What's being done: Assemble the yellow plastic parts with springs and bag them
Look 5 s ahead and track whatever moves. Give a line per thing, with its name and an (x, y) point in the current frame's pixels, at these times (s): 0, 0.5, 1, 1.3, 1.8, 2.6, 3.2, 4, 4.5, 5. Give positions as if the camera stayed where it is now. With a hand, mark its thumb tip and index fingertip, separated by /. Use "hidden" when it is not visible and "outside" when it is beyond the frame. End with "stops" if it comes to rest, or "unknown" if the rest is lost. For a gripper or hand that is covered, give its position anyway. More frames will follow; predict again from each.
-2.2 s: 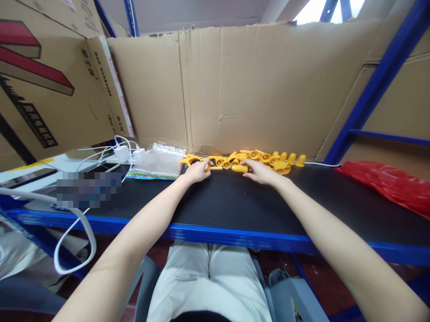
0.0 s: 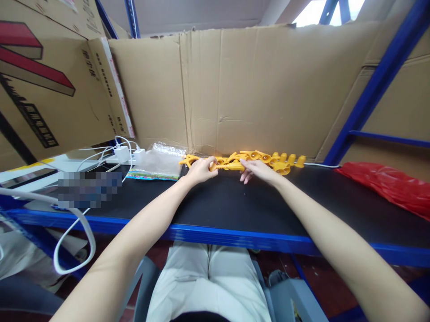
yellow T-handle corkscrew: (214, 166) (214, 166) (214, 167) (215, 167) (216, 166) (221, 170) (255, 144) hidden hidden hidden
yellow plastic corkscrew sleeve: (236, 165) (234, 166) (233, 167) (234, 167) (234, 167) (237, 165) (266, 148) (268, 161) hidden hidden
left hand: (216, 170)/(216, 166) (214, 170)/(215, 166) (217, 171)/(215, 164) (218, 171)/(215, 164) (218, 171)/(216, 165) (220, 174)/(220, 163) (218, 173)/(220, 164) (218, 175)/(219, 171) (218, 175)/(218, 175) (218, 175)/(218, 175)
right hand: (240, 159)/(241, 173) (238, 171)/(238, 169) (237, 168)/(236, 168) (238, 171)/(237, 165) (237, 165)/(239, 173) (243, 161)/(240, 163) (262, 151)/(269, 146) (265, 164)/(265, 158) (268, 174)/(267, 170) (273, 163)/(270, 160)

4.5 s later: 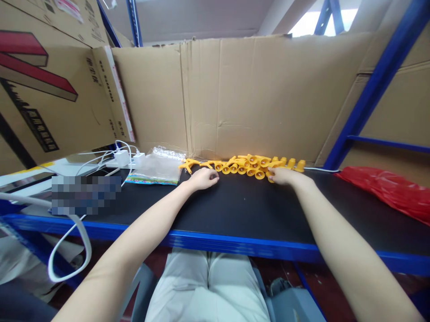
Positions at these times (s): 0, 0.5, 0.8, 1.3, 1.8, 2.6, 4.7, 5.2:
yellow T-handle corkscrew: (186, 165) (186, 165) (186, 165) (186, 164) (190, 163) (208, 176) (214, 178) (214, 178)
left hand: (218, 180)/(218, 179) (218, 179)/(218, 180) (212, 175)/(212, 176) (188, 171)/(193, 167) (194, 162)/(194, 159) (204, 179)/(206, 175) (212, 178)/(210, 179) (211, 178)/(209, 178)
right hand: (268, 178)/(267, 174) (272, 167)/(270, 165) (271, 174)/(265, 169) (250, 177)/(241, 176) (243, 188)/(239, 181) (243, 188)/(238, 181) unknown

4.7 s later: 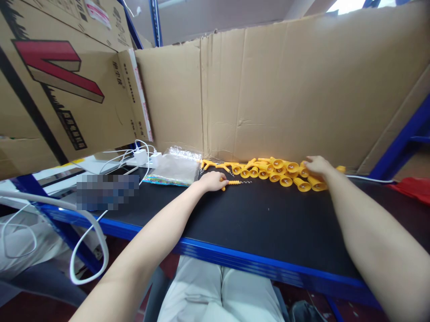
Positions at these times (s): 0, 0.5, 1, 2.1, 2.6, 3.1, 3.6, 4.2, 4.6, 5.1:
yellow plastic corkscrew sleeve: hidden hidden (314, 167) (282, 167) (264, 178) (258, 180) (253, 180) (259, 181) (259, 179) (256, 182)

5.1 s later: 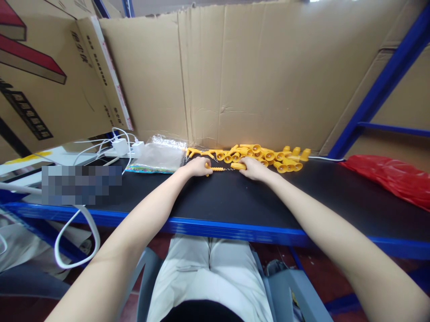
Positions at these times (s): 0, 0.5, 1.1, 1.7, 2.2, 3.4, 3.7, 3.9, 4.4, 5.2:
yellow T-handle corkscrew: (216, 168) (216, 167) (215, 163) (214, 161) (215, 162) (216, 162) (216, 161) (216, 161) (216, 162) (225, 144)
yellow plastic corkscrew sleeve: (238, 165) (239, 163) (232, 162) (232, 162) (231, 161) (234, 162) (233, 160) (233, 161) (233, 162) (245, 143)
left hand: (210, 172)/(210, 170) (211, 169)/(211, 166) (212, 168)/(213, 162) (212, 167)/(213, 158) (212, 167)/(213, 159) (216, 167)/(215, 158) (217, 166)/(214, 158) (216, 166)/(214, 158) (217, 167)/(215, 158) (223, 165)/(223, 143)
right hand: (241, 170)/(238, 167) (246, 166)/(241, 164) (233, 166)/(229, 160) (235, 155)/(235, 162) (234, 157)/(235, 167) (236, 155)/(239, 169) (236, 164)/(234, 161) (237, 165)/(236, 160) (237, 157)/(236, 167) (251, 138)/(247, 142)

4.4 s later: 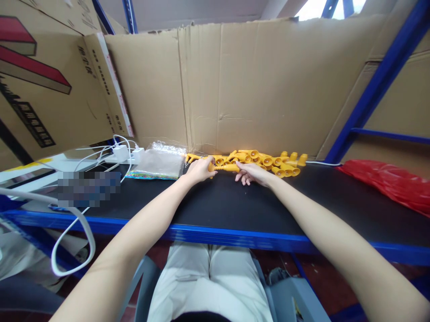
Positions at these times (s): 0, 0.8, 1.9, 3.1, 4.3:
yellow T-handle corkscrew: (215, 167) (224, 150) hidden hidden hidden
yellow plastic corkscrew sleeve: (232, 167) (243, 149) (245, 149) (249, 151) (249, 151)
yellow T-handle corkscrew: (207, 159) (207, 159) (207, 159) (208, 160) (215, 167)
left hand: (216, 173)/(214, 164) (222, 171)/(221, 149) (218, 174)/(219, 174) (207, 169)/(212, 163) (218, 174)/(216, 172)
right hand: (235, 162)/(235, 173) (249, 144)/(245, 148) (242, 155)/(247, 150) (243, 177)/(249, 179) (242, 178)/(245, 179)

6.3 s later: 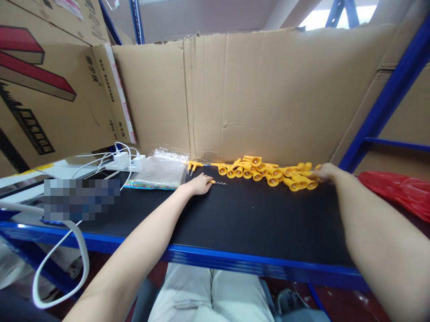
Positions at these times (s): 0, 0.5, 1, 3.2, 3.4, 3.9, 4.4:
yellow plastic corkscrew sleeve: hidden hidden (294, 185) (292, 189) (276, 183) (258, 179) (244, 183)

